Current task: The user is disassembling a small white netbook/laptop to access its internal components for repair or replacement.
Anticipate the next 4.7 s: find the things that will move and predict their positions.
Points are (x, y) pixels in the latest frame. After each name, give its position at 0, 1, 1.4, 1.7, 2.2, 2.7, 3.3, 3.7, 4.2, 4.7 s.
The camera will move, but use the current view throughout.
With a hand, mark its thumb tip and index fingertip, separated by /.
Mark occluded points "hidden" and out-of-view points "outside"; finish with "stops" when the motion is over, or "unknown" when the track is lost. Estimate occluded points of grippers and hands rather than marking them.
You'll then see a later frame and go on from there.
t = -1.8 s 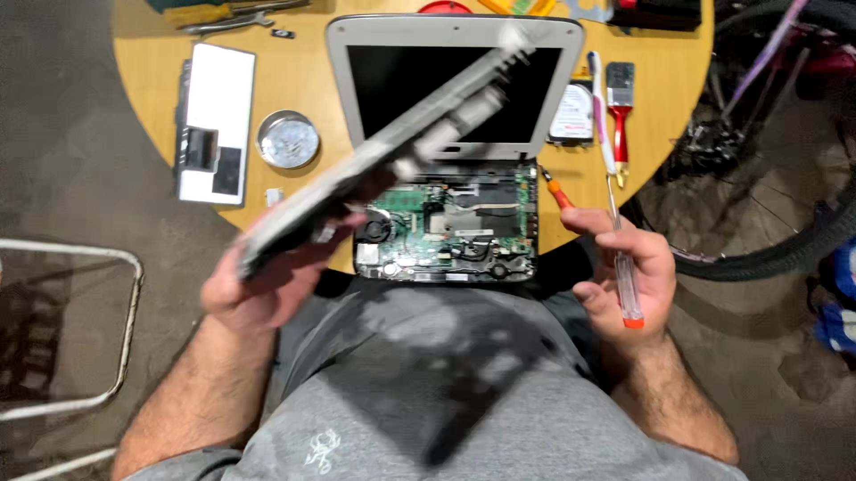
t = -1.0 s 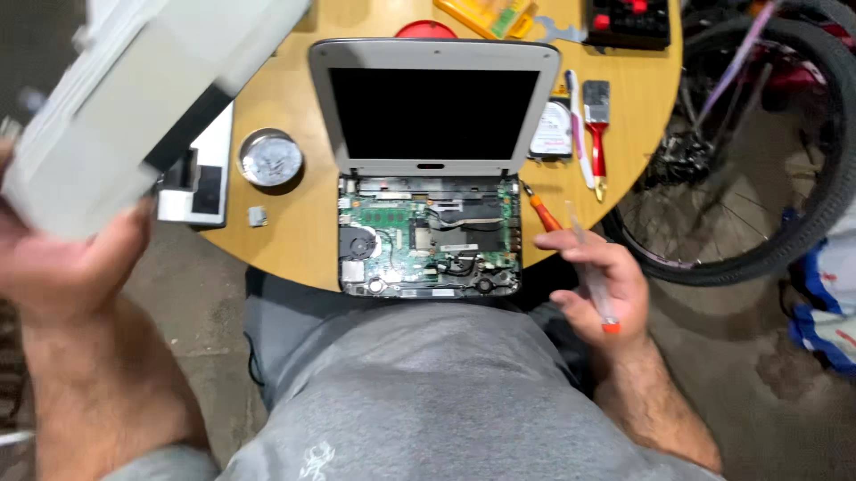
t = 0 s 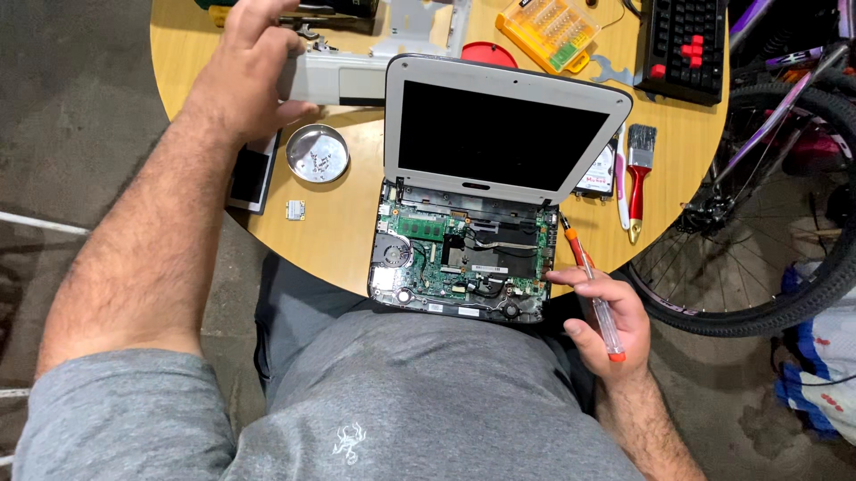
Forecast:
clear screwdriver with red cap: (601, 307) (581, 305) (583, 306) (604, 309) (570, 317) (606, 323) (545, 301) (513, 286) (604, 291) (574, 304)
left hand: (311, 112)/(293, 46) (325, 111)/(313, 51) (310, 107)/(308, 47) (349, 187)/(334, 152) (397, 313)/(399, 263) (404, 306)/(400, 250) (421, 280)/(407, 247) (440, 290)/(439, 270) (457, 272)/(460, 282) (488, 275)/(484, 271)
right hand: (571, 322)/(579, 291) (551, 318)/(557, 293) (550, 317)/(557, 290) (587, 324)/(581, 291) (532, 325)/(546, 302) (628, 357)/(585, 305) (510, 309)/(511, 296) (497, 277)/(499, 287) (574, 290)/(596, 285) (535, 301)/(558, 294)

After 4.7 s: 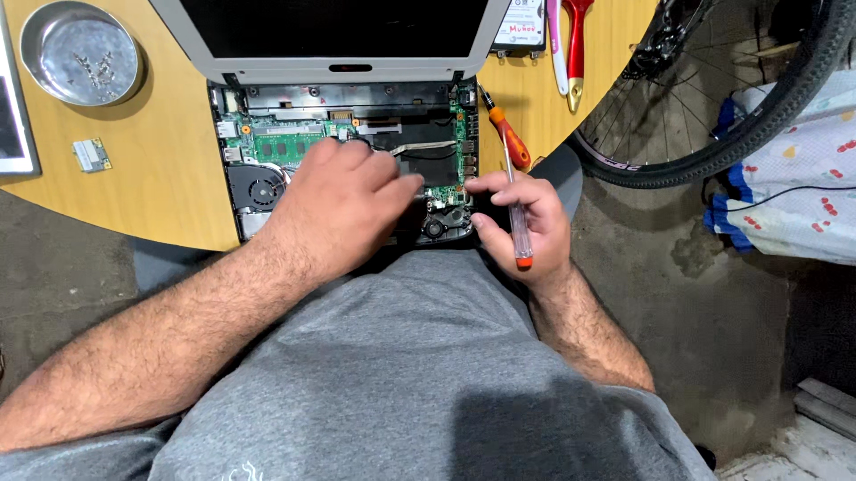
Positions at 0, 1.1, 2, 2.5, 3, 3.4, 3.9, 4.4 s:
clear screwdriver with red cap: (515, 211) (487, 203) (479, 193) (577, 206) (543, 211) (574, 197) (529, 122) (510, 102)
left hand: (406, 195)/(400, 191) (411, 190)/(405, 192) (402, 180)/(401, 184) (411, 198)/(406, 194) (326, 210)/(317, 192) (283, 183)/(261, 159) (277, 189)/(219, 105) (279, 179)/(204, 77)
right hand: (470, 215)/(495, 203) (456, 205)/(463, 195) (458, 199)/(458, 194) (566, 225)/(544, 175) (516, 217)/(541, 192) (587, 224)/(578, 184) (529, 124)/(531, 103) (502, 105)/(508, 89)

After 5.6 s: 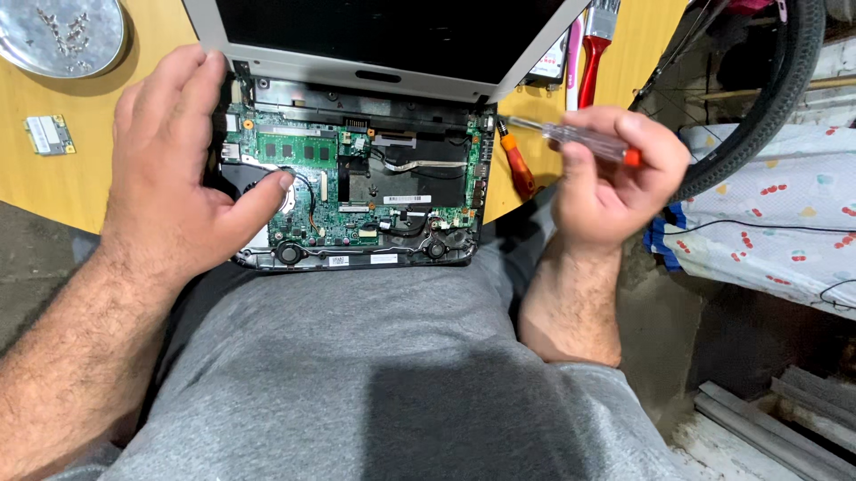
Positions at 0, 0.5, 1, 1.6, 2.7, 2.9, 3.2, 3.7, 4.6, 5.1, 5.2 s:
clear screwdriver with red cap: (572, 138) (539, 182) (674, 76) (622, 50) stops
orange and red screwdriver: (515, 160) (515, 160) (515, 160) (515, 160) (501, 232) (506, 227) (546, 176) (527, 143) (520, 126) (499, 107) (502, 107)
left hand: (286, 176)/(219, 59) (212, 163)/(234, 89) (210, 176)/(231, 102) (214, 181)/(232, 104) (241, 168)/(237, 106) (245, 169)/(237, 105) (244, 170)/(237, 105) (246, 168)/(237, 108) stops
right hand: (576, 143)/(621, 131) (514, 218)/(528, 216) (654, 102)/(661, 107) (559, 160)/(564, 144) (494, 241)/(504, 219) (504, 239)/(513, 217) (555, 191)/(569, 166) (533, 152)/(547, 129) (523, 134)/(539, 110) (513, 107)/(515, 90) (507, 121)/(521, 84)

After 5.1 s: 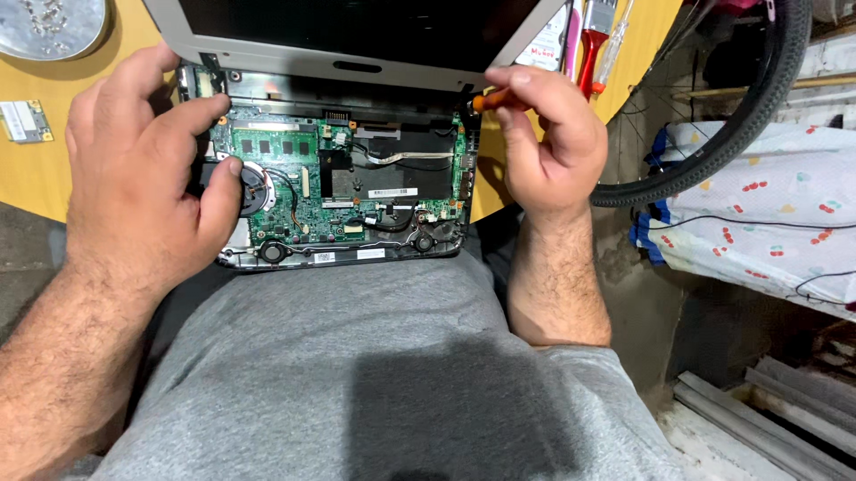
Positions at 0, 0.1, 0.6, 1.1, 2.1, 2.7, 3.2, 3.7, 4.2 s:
right hand: (508, 100)/(511, 83) (503, 115)/(518, 77) (526, 108)/(514, 89) (539, 98)/(521, 78) (501, 119)/(520, 93) (529, 104)/(527, 75) (491, 119)/(511, 101) (527, 112)/(519, 90) (503, 126)/(519, 88)

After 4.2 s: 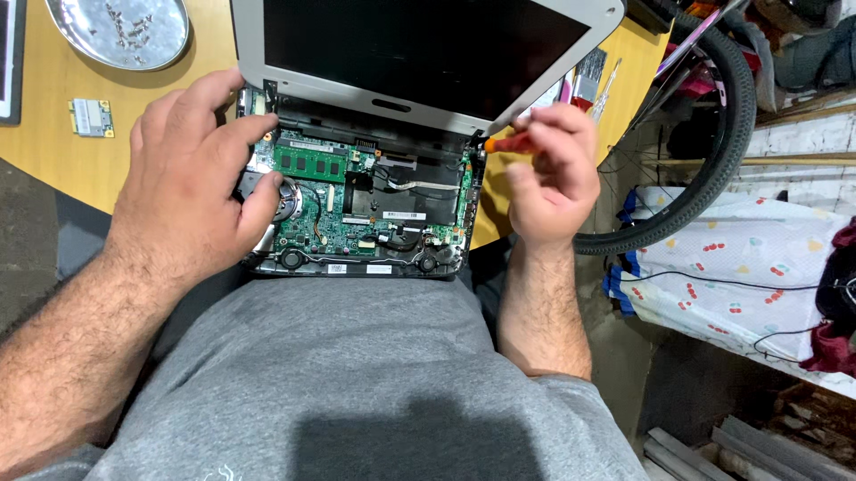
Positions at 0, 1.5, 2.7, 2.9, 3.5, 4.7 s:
orange and red screwdriver: (510, 143) (509, 141) (555, 190) (544, 218) (507, 250) (517, 264)
left hand: (276, 182)/(268, 122) (274, 182)/(268, 121) (296, 191)/(284, 131) (378, 233)/(379, 163) (430, 243)/(437, 244) (257, 90)/(275, 81)
right hand: (514, 162)/(530, 132) (493, 168)/(527, 116) (579, 199)/(607, 181) (570, 232)/(597, 213) (541, 270)/(555, 259) (490, 261)/(505, 247)

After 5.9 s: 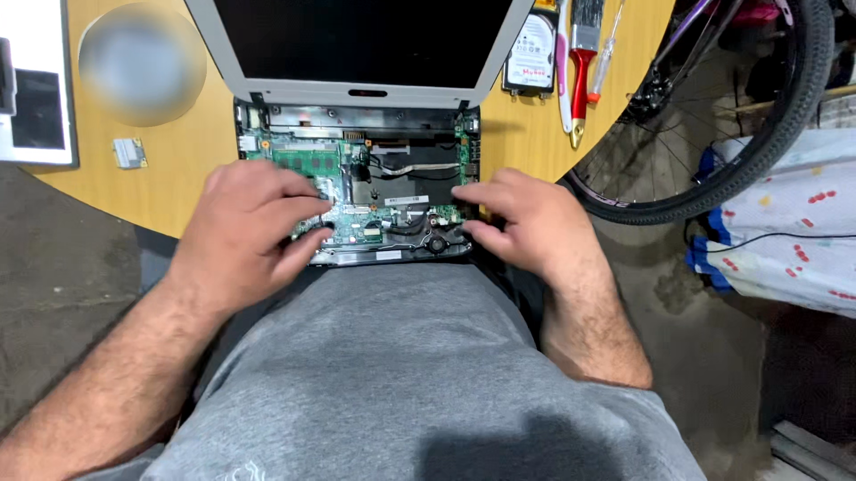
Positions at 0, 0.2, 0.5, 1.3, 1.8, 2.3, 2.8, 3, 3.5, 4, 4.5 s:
narrow green port circuit board: (469, 160) (469, 160) (469, 160) (466, 156) (464, 155) (464, 152) (468, 165) (472, 167) (471, 199) (440, 260) (430, 275)
left hand: (329, 232)/(325, 210) (369, 241)/(365, 212) (370, 238)/(367, 212) (439, 227)/(422, 206) (441, 214)/(418, 208) (441, 220)/(420, 205) (439, 224)/(422, 203) (439, 228)/(426, 206) (432, 225)/(431, 204) (431, 224)/(422, 218) (435, 229)/(422, 221)
right hand: (466, 227)/(455, 188) (457, 231)/(452, 198) (454, 222)/(461, 206) (445, 216)/(469, 213) (450, 221)/(456, 203) (446, 217)/(450, 201) (466, 222)/(498, 162) (466, 212)/(481, 170) (476, 219)/(472, 200) (459, 250)/(449, 248) (459, 237)/(453, 228)

